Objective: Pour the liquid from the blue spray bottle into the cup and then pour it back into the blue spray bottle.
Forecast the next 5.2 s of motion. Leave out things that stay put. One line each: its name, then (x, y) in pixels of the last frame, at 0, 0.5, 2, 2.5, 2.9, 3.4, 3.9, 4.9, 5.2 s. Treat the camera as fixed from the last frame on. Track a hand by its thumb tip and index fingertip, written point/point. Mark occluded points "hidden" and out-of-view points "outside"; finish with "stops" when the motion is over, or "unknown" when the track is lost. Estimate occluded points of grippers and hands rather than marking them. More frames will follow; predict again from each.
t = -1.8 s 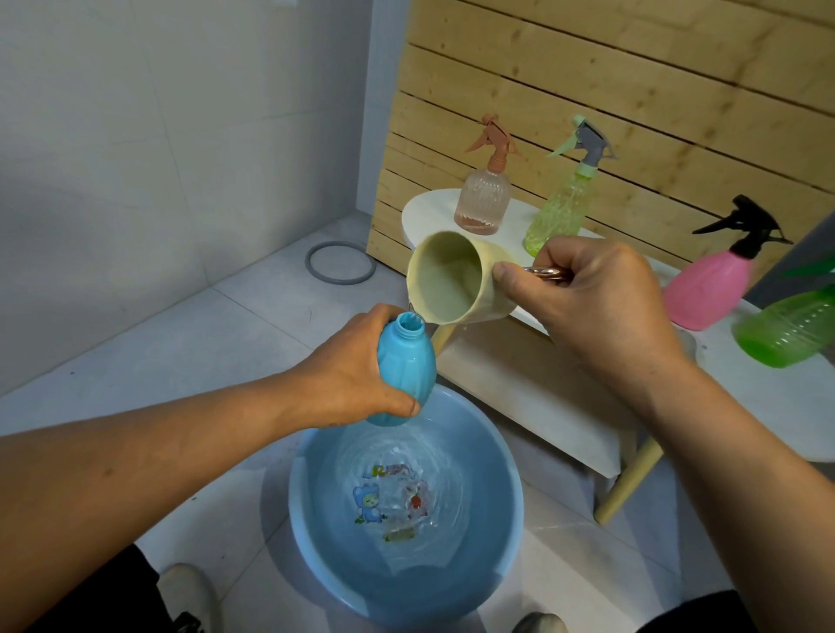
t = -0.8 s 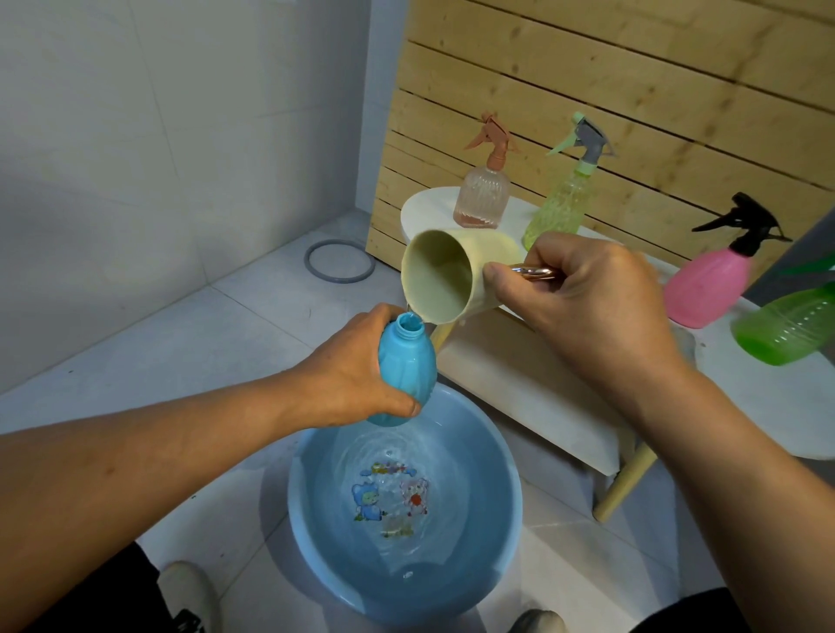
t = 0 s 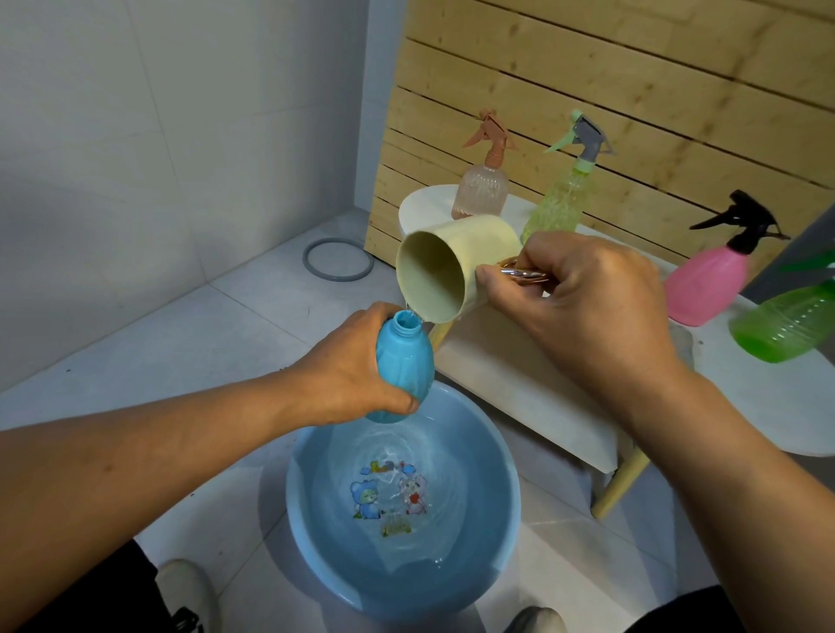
blue spray bottle body: (404, 365) (405, 366) (403, 349) (400, 351) (385, 353) (372, 363) (389, 362) stops
cream cup with metal ring handle: (455, 266) (451, 256) (440, 443) (427, 460) (409, 450) (442, 369) (452, 287) (439, 297) (439, 295)
left hand: (421, 407)/(413, 316) (421, 406)/(415, 327) (418, 390)/(405, 317) (415, 394)/(404, 321) (400, 397)/(390, 319) (386, 407)/(377, 324) (404, 407)/(401, 325) (401, 412)/(397, 326) (400, 413)/(397, 327)
right hand: (490, 268)/(535, 299) (478, 268)/(530, 295) (457, 435)/(460, 445) (452, 472)/(439, 462) (437, 441)/(443, 464) (472, 359)/(504, 376) (501, 270)/(545, 302) (480, 275)/(521, 302) (478, 273)/(519, 302)

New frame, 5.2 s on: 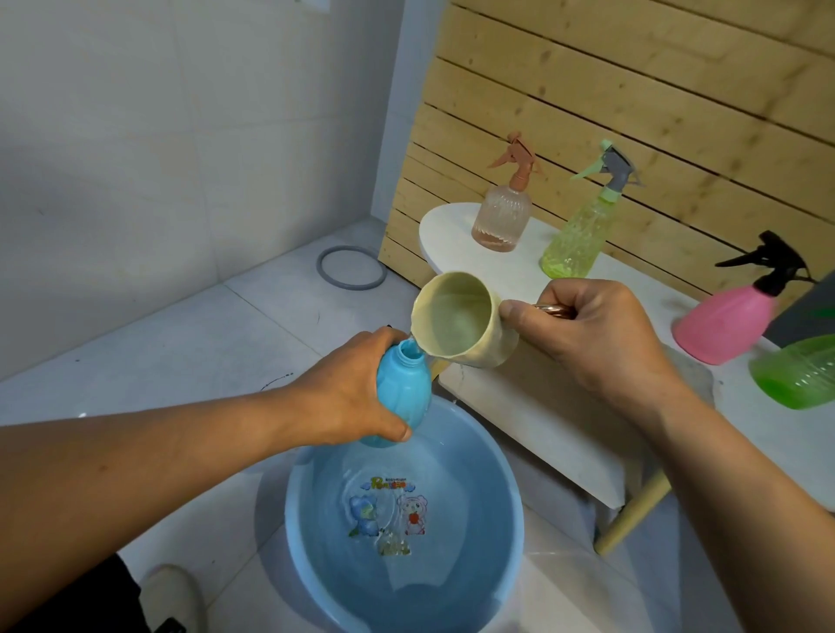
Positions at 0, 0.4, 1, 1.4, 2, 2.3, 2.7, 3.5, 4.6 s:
blue spray bottle body: (403, 388) (404, 389) (404, 389) (403, 390) (405, 391) (406, 391) (410, 391) (417, 388) (424, 397)
cream cup with metal ring handle: (463, 320) (464, 318) (464, 317) (464, 315) (467, 318) (469, 318) (486, 316) (455, 440) (526, 252)
left hand: (413, 437)/(415, 347) (413, 435)/(414, 348) (413, 435)/(415, 347) (415, 436)/(416, 348) (417, 440)/(418, 349) (419, 440)/(419, 352) (424, 435)/(422, 348) (430, 433)/(425, 350) (438, 446)/(439, 361)
right hand: (506, 300)/(546, 333) (509, 299)/(544, 331) (508, 299)/(547, 333) (510, 298)/(553, 331) (507, 300)/(549, 335) (507, 299)/(550, 335) (527, 295)/(565, 336) (453, 432)/(464, 437) (563, 269)/(549, 291)

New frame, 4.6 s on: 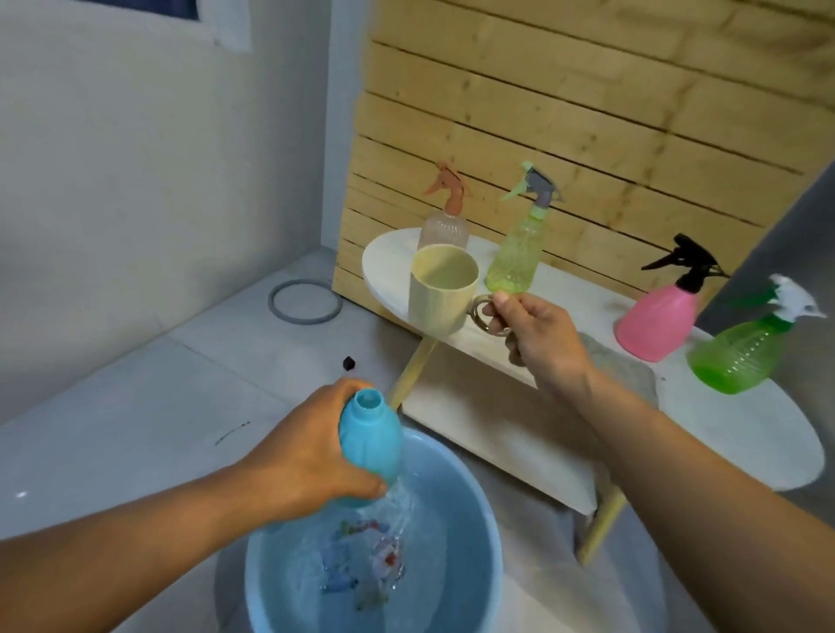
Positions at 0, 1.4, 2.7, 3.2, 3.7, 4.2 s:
blue spray bottle body: (370, 441) (381, 431) (393, 401) (402, 419) (406, 413) (409, 423)
cream cup with metal ring handle: (442, 290) (419, 267) (412, 269) stops
blue and grey spray head: hidden hidden (561, 269) (490, 206) (412, 342) (409, 361)
left hand: (389, 492)/(382, 400) (401, 485)/(395, 388) (415, 448)/(400, 361) (429, 467)/(409, 371) (435, 458)/(412, 372) (438, 463)/(424, 378)
right hand: (497, 291)/(486, 314) (455, 275)/(454, 295) (545, 266)/(552, 287) (455, 257)/(514, 184) (400, 388)/(420, 319) (419, 384)/(388, 341)

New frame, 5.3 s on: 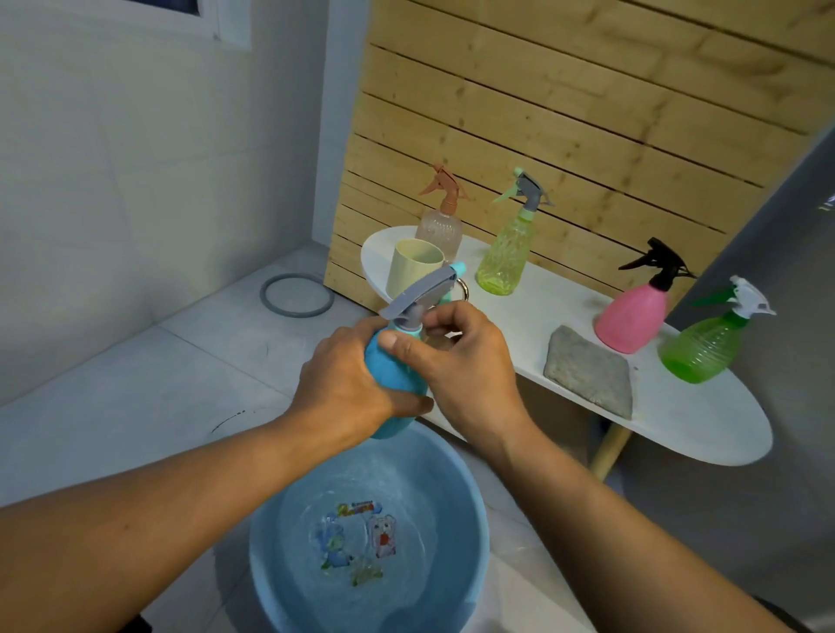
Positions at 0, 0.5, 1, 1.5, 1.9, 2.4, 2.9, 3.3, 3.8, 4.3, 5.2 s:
blue spray bottle body: (394, 376) (393, 377) (385, 372) (402, 387) (401, 385) (410, 371) (432, 359) (476, 323) (576, 266) (585, 277) (576, 289)
blue and grey spray head: (421, 296) (414, 287) (411, 300) (416, 304) (409, 298) (423, 271) (433, 262) (482, 239) (601, 189) (609, 217) (596, 233)
left hand: (439, 403)/(407, 332) (422, 407)/(394, 324) (419, 400)/(391, 327) (431, 415)/(423, 343) (435, 411)/(424, 328) (413, 418)/(426, 338) (448, 402)/(432, 314) (505, 358)/(483, 291) (596, 293)/(582, 246) (593, 296)/(586, 260) (583, 305)/(579, 271)
right hand: (380, 334)/(416, 323) (444, 341)/(463, 266) (466, 325)/(429, 313) (400, 337)/(404, 330) (404, 340)/(410, 347) (417, 311)/(413, 314) (430, 292)/(428, 283) (473, 269)/(482, 276) (611, 195)/(606, 183) (613, 217)/(615, 213) (599, 231)/(602, 228)

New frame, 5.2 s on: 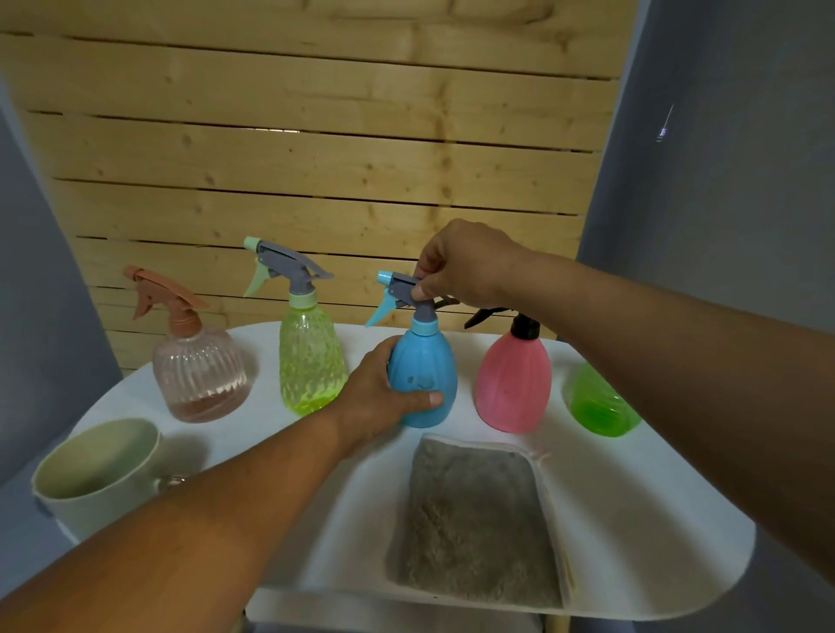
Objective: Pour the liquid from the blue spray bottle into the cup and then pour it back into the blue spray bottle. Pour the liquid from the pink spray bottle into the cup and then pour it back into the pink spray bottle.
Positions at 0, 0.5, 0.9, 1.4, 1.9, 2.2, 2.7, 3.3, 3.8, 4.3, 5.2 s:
cream cup with metal ring handle: (102, 476) (102, 476) (102, 476) (102, 476) (102, 476) (102, 476) (102, 476) (102, 476) (102, 476) (102, 476) (96, 492)
pink spray bottle body: (513, 382) (513, 382) (539, 339) (198, 531) outside outside outside outside outside outside outside
black spray head: (519, 321) (522, 303) (536, 237) hidden hidden hidden hidden outside (414, 531) (366, 536) (284, 622)
left hand: (440, 397)/(420, 342) (438, 416)/(408, 352) (429, 414)/(380, 333) outside/(115, 426) unknown
right hand: (412, 290)/(417, 280) (491, 306)/(497, 277) (524, 267)/(530, 252) (137, 288)/(191, 266) outside outside outside outside (394, 495)/(409, 493) (369, 501)/(397, 498) (129, 470)/(180, 490)

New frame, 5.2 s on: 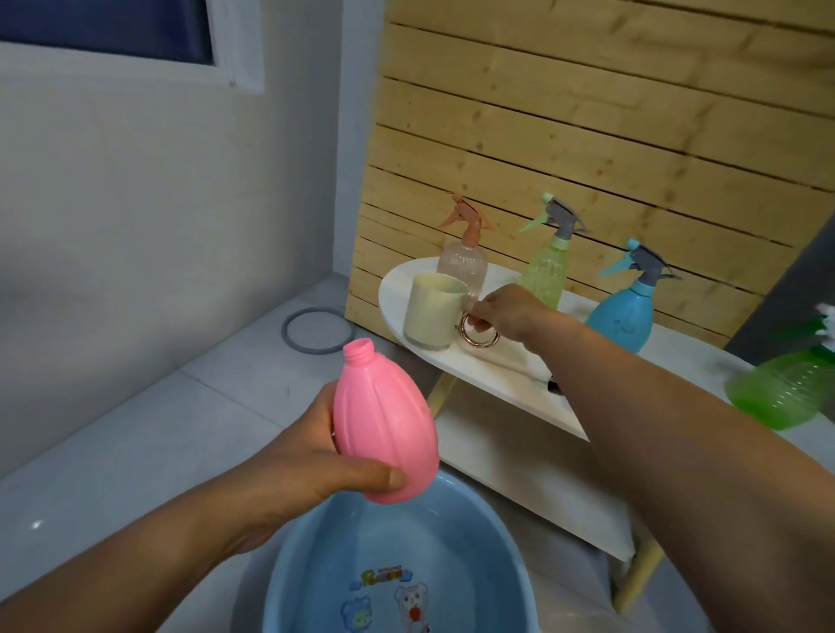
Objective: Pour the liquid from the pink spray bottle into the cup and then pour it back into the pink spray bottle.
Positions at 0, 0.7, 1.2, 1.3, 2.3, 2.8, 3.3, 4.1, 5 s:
cream cup with metal ring handle: (434, 311) (425, 361) (422, 535) (425, 538) (398, 561) (421, 499) (468, 414) (448, 393) (439, 400)
pink spray bottle body: (385, 424) (387, 445) (390, 463) (389, 467) (373, 463) (358, 458) (361, 467) (378, 478) (379, 481)
left hand: (398, 490)/(379, 380) (406, 507)/(378, 392) (404, 517)/(384, 413) (404, 520)/(385, 414) (387, 517)/(368, 411) (377, 503)/(349, 400) (377, 522)/(364, 410) (387, 542)/(383, 426) (387, 548)/(381, 428)
right hand: (465, 303)/(476, 327) (467, 379)/(468, 409) (448, 511)/(453, 533) (445, 520)/(453, 538) (428, 547)/(432, 576) (452, 489)/(476, 507) (520, 402)/(564, 427) (496, 371)/(534, 404) (481, 380)/(517, 408)

